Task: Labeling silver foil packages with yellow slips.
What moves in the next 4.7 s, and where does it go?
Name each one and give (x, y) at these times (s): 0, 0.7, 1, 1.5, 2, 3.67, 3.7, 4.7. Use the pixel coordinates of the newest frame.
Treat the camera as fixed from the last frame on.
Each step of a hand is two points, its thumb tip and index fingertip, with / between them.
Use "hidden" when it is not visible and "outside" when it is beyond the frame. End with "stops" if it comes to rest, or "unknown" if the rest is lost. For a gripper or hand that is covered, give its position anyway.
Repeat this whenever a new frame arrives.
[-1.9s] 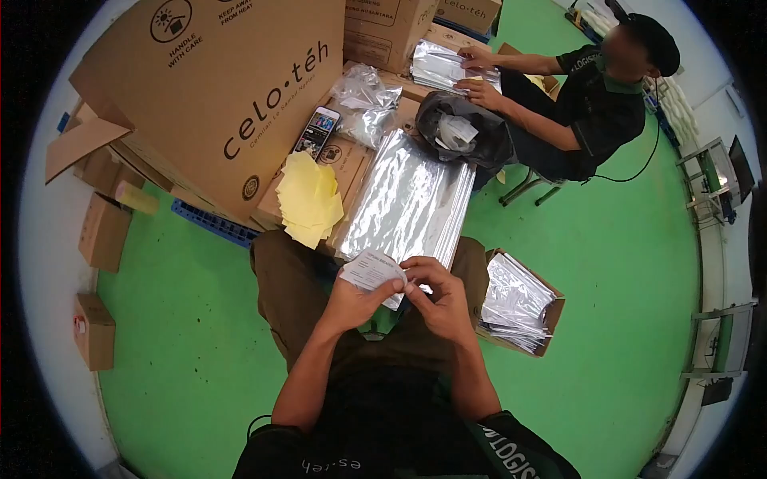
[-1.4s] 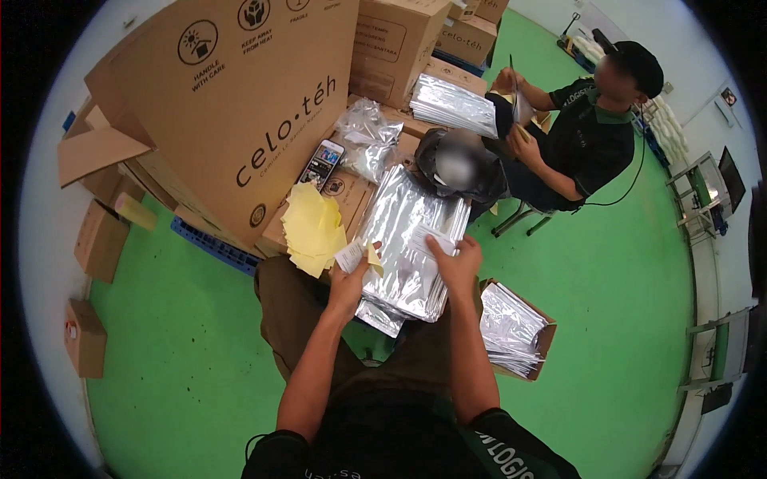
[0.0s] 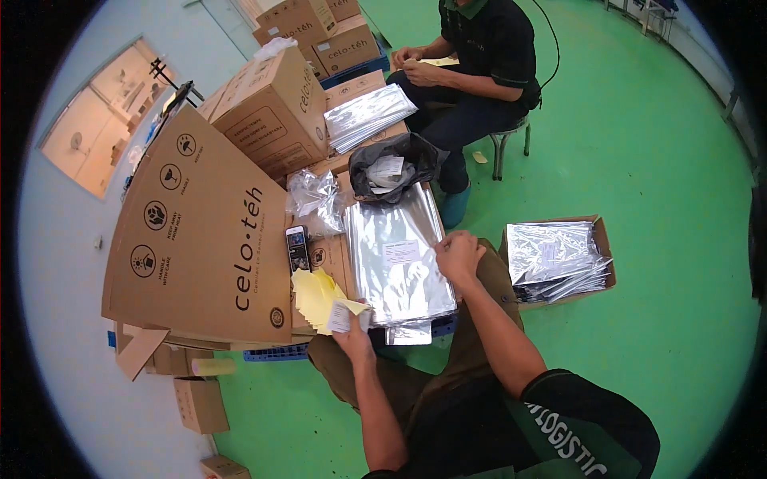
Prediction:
stack of white label stickers: (340, 317) (298, 313) (341, 327) (381, 334) (391, 341) (363, 332) (355, 330) (361, 305)
silver foil pouch: (401, 257) (567, 256) (547, 252) stops
white printed label: hidden hidden hidden hidden hidden (425, 293) (436, 285) (398, 257)
yellow backing slip: hidden hidden hidden hidden hidden (387, 313) (376, 315) (367, 293)
left hand: (352, 309)/(346, 301) (305, 311)/(301, 297) (356, 321)/(349, 308) (400, 327)/(401, 323) (412, 335)/(409, 331) (377, 320)/(375, 318) (367, 317)/(367, 316) (370, 298)/(363, 285)
right hand: (436, 248)/(443, 252) (577, 276)/(576, 283) (538, 278)/(546, 283) (416, 322)/(411, 319) (421, 329)/(417, 328) (432, 302)/(431, 291) (437, 287)/(438, 277) (428, 250)/(439, 244)

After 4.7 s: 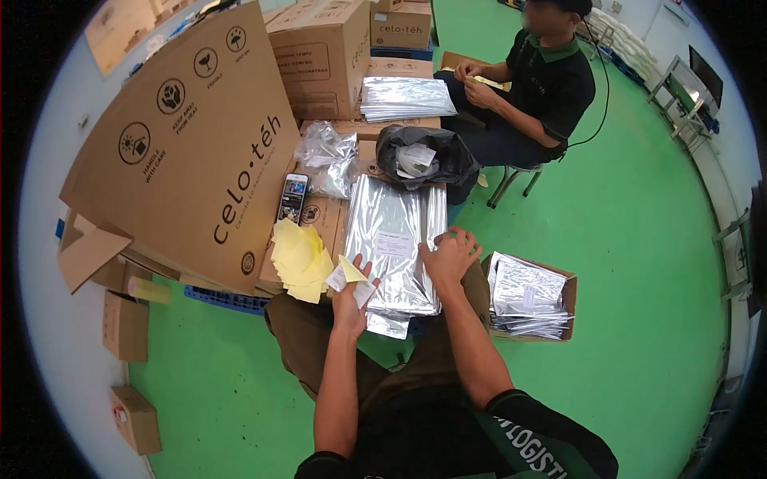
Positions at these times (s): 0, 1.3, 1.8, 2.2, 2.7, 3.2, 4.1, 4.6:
stack of white label stickers: (340, 279) (312, 281) (358, 313) (363, 322) (362, 324) (359, 323) (348, 314) (347, 279)
white printed label: hidden hidden hidden hidden hidden hidden (381, 313) (396, 241)
left hand: (355, 275)/(349, 260) (325, 279)/(316, 265) (387, 311)/(386, 309) (396, 321)/(393, 316) (396, 326)/(393, 320) (391, 327)/(389, 321) (378, 312)/(369, 301) (362, 277)/(362, 265)
right hand: (425, 248)/(438, 246) (502, 301)/(504, 304) (400, 314)/(396, 307) (405, 322)/(401, 315) (406, 325)/(399, 322) (403, 330)/(396, 324) (405, 320)/(409, 310) (399, 238)/(424, 237)

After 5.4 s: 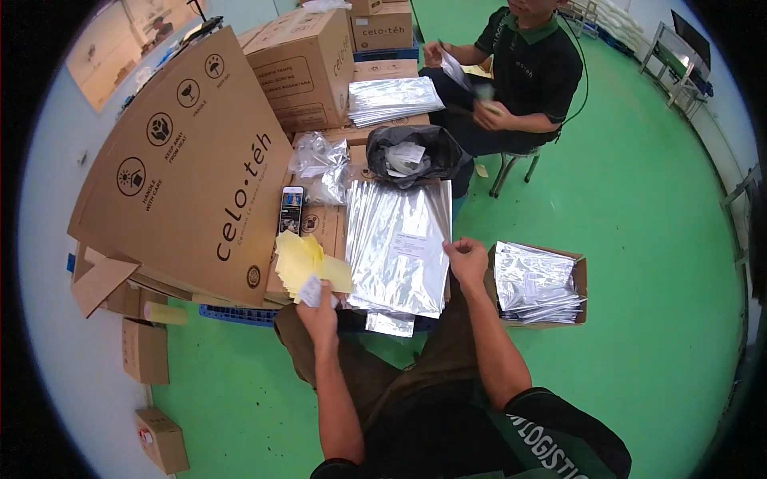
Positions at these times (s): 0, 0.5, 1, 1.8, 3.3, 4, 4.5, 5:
stack of white label stickers: (312, 291) (265, 285) (285, 288) (335, 295) (367, 323) (368, 308) (337, 278) (332, 286)
silver foil pouch: (405, 249) (498, 277) (563, 276) (539, 274) stops
white printed label: (410, 245) (504, 275) hidden hidden hidden hidden hidden hidden
white printed label: hidden hidden hidden hidden hidden (379, 308) (404, 240) (402, 246)
left hand: (327, 284)/(325, 279) (276, 286)/(272, 275) (296, 285)/(287, 268) (356, 292)/(347, 283) (398, 323)/(396, 316) (400, 310)/(385, 298) (348, 272)/(357, 268) (346, 279)/(345, 267)
right hand: (446, 245)/(453, 248) (533, 285)/(537, 283) (573, 299)/(574, 300) (521, 302)/(524, 301) (409, 324)/(404, 319) (411, 323)/(408, 308) (400, 239)/(427, 237) (435, 245)/(448, 241)

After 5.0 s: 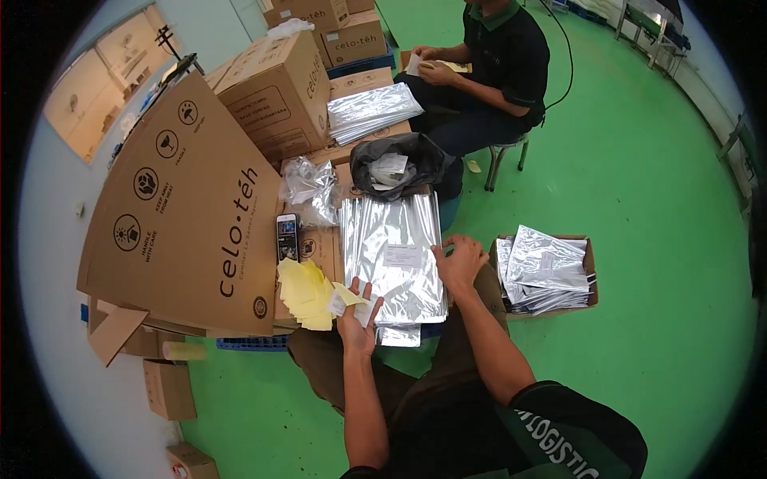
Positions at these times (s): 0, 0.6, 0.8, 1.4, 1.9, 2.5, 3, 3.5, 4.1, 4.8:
stack of white label stickers: (339, 305) (285, 306) (280, 308) hidden hidden (369, 313) (354, 316) (372, 319) (394, 323) (387, 333)
silver foil pouch: (398, 257) (528, 247) (556, 252) (541, 263) (541, 263) (541, 263) hidden hidden hidden hidden
silver foil pouch: hidden (397, 260) (397, 260) (397, 260) (435, 256) (476, 226) (399, 263) (393, 254) stops
white printed label: (403, 256) (528, 251) (559, 253) hidden hidden hidden hidden hidden hidden hidden
left hand: (352, 296)/(350, 285) (297, 303)/(289, 302) (290, 304)/(276, 300) (363, 303)/(348, 285) (379, 312)/(367, 293) (390, 301)/(383, 298) (363, 309)/(360, 304) (384, 316)/(371, 306) (407, 317)/(407, 315) (408, 329)/(407, 323)
right hand: (435, 251)/(447, 245) (559, 263)/(556, 265) (577, 275)/(576, 278) (473, 275)/(483, 277) (490, 267)/(491, 266) (479, 266)/(487, 255) (390, 302)/(392, 279) (393, 283)/(398, 256) (414, 323)/(414, 311) (413, 325)/(412, 322)

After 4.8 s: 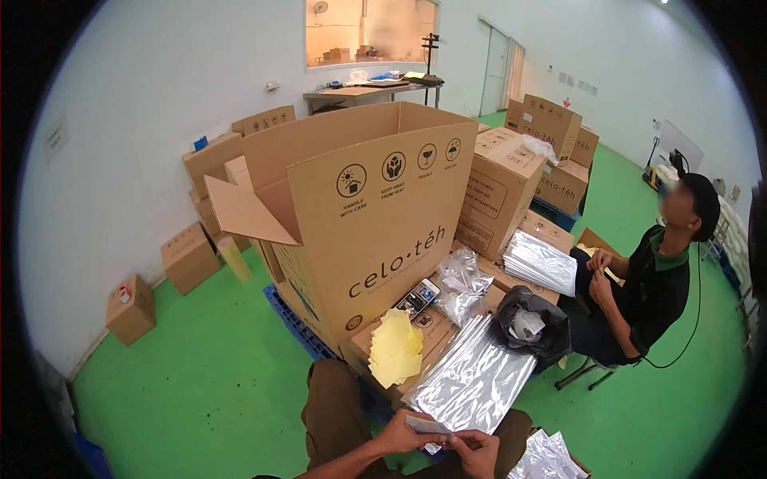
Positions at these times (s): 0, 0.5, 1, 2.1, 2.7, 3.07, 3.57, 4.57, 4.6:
stack of white label stickers: (427, 426) (413, 425) (415, 433) (395, 398) (384, 376) (377, 364) (370, 349) (418, 428) (417, 428)
silver foil pouch: (473, 377) (473, 377) (473, 377) (473, 377) (473, 377) (475, 386) (521, 430) (543, 454) (543, 454)
white printed label: hidden hidden hidden (492, 425) (482, 382) (482, 384) (528, 428) hidden hidden
yellow backing slip: hidden hidden hidden (406, 413) (446, 431) (447, 427) (396, 360) hidden hidden
left hand: (444, 437)/(445, 432) (430, 438)/(434, 431) (427, 450)/(436, 438) (414, 404)/(423, 400) (443, 418)/(446, 402) (442, 414)/(446, 401) (385, 355)/(380, 350) (439, 434)/(440, 431) (440, 434)/(441, 431)
right hand: (452, 438)/(450, 435) (438, 442)/(437, 436) (433, 449)/(438, 446) (492, 419)/(493, 427) (489, 384)/(513, 387) (513, 395)/(518, 405) (544, 452)/(549, 454) (449, 443)/(455, 434) (445, 443)/(450, 435)

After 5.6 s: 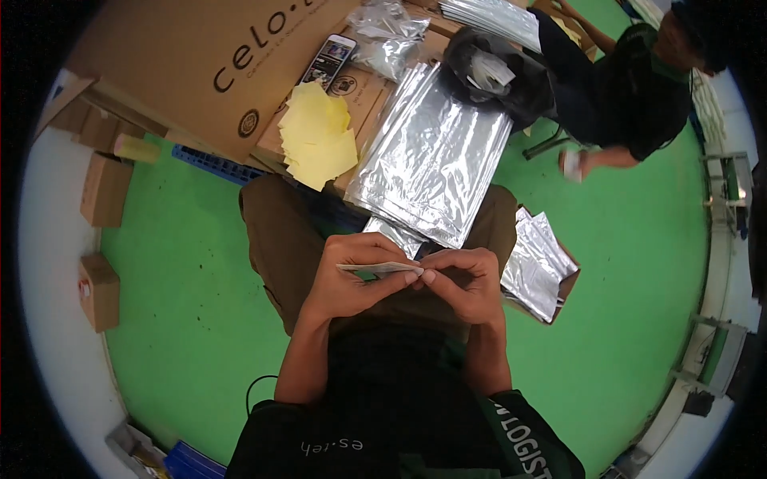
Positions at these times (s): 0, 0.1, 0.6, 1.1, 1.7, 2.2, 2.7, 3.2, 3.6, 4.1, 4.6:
stack of white label stickers: (378, 268) (381, 268) (384, 263) (365, 239) (365, 223) (328, 186) (300, 157) (279, 136) (263, 139) (378, 210) (369, 241)
silver foil pouch: (434, 158) (434, 158) (434, 158) (434, 158) (434, 158) (434, 158) (437, 159) (518, 238) (539, 267) stops
white printed label: hidden hidden hidden hidden (404, 225) (446, 150) (443, 158) (523, 240) hidden hidden hidden
yellow backing slip: hidden hidden hidden hidden (361, 215) (406, 221) (401, 202) hidden hidden hidden hidden
left hand: (410, 275)/(414, 265) (414, 277)/(418, 267) (416, 276)/(411, 271) (401, 256)/(397, 231) (397, 234)/(378, 200) (395, 217)/(397, 204) (386, 206)/(389, 190) (292, 137)/(285, 131) (283, 142)/(279, 115) (410, 217)/(408, 206) (400, 249)/(401, 242)
right hand: (427, 270)/(420, 268) (430, 276)/(424, 271) (426, 283)/(428, 275) (407, 265)/(412, 252) (434, 234)/(439, 231) (441, 140)/(476, 147) (471, 168)/(489, 177) (547, 260)/(540, 264) (522, 294)/(515, 292) (515, 252)/(515, 250) (421, 258)/(415, 249)

